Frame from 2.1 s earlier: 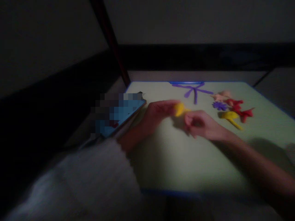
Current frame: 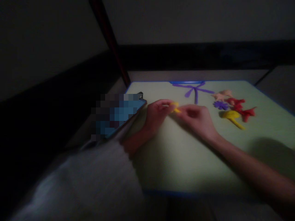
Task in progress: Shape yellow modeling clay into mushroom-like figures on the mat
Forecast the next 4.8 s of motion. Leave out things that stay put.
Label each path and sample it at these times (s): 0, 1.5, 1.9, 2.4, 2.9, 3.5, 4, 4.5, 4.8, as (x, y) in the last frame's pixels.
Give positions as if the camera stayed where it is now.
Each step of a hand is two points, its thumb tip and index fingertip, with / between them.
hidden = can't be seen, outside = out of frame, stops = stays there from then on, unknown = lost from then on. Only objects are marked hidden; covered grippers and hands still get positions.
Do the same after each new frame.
yellow clay mushroom cap: (175, 106) (178, 104) (179, 105) (179, 105) (179, 103) (178, 105) (183, 103) (191, 107) (196, 107)
yellow clay stem: (177, 111) (185, 116) (185, 117) (185, 116) (186, 115) (187, 117) (193, 118) (199, 119) (194, 120)
left hand: (176, 105)/(174, 104) (171, 100)/(177, 102) (173, 102)/(178, 105) (170, 101)/(175, 101) (172, 103)/(177, 101) (169, 102)/(174, 101) (166, 102)/(169, 99) (169, 108)/(172, 105) (187, 123)/(185, 122)
right hand: (176, 113)/(176, 113) (180, 109)/(180, 113) (180, 110)/(180, 112) (180, 108)/(180, 111) (180, 106)/(179, 108) (180, 112)/(181, 109) (185, 109)/(186, 109) (194, 112)/(196, 118) (194, 115)/(199, 121)

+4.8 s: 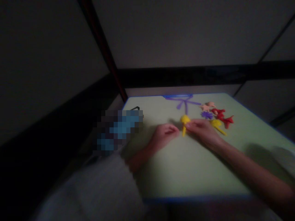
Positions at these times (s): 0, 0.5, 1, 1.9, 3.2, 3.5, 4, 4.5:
yellow clay mushroom cap: (185, 119) (179, 123) (182, 122) (183, 123) (184, 123) (184, 123) (187, 120) (189, 118)
yellow clay stem: (184, 130) (180, 131) (179, 132) (178, 132) (179, 133) (179, 133) (178, 131) (173, 128)
left hand: (179, 133)/(178, 132) (183, 137)/(178, 133) (181, 134)/(180, 131) (180, 132)/(180, 130) (180, 133)/(180, 129) (178, 132)/(181, 128) (179, 134)/(179, 127) (169, 133)/(170, 125)
right hand: (183, 126)/(189, 131) (177, 133)/(181, 132) (187, 123)/(183, 118) (185, 127)/(182, 119) (187, 123)/(183, 121) (187, 122)/(183, 120) (190, 119)/(188, 118) (193, 117)/(191, 115)

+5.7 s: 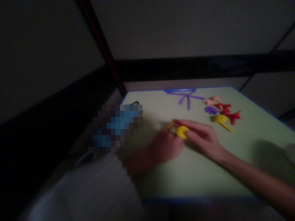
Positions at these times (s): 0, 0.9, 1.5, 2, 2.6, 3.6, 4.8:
yellow clay mushroom cap: (182, 131) (185, 131) (183, 129) (185, 127) (179, 130) (182, 127) (183, 124)
left hand: (181, 140)/(180, 140) (195, 154)/(184, 149) (191, 148)/(188, 146) (193, 149)/(183, 144) (188, 145)/(186, 144) (191, 144)/(183, 144) (180, 122)/(183, 120)
right hand: (184, 134)/(179, 122) (191, 124)/(179, 129) (183, 131)/(175, 128) (188, 123)/(179, 122) (181, 128)/(173, 127) (184, 129)/(177, 126) (181, 141)/(186, 143)

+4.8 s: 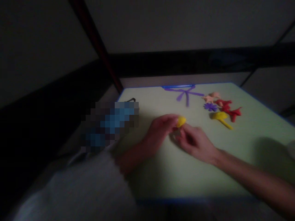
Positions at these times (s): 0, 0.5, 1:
yellow clay mushroom cap: (181, 122) (178, 133) (179, 136)
left hand: (178, 120)/(180, 118) (181, 124)/(181, 124) (182, 124)/(186, 125)
right hand: (178, 139)/(184, 142) (173, 144)/(173, 147) (172, 147)/(172, 151)

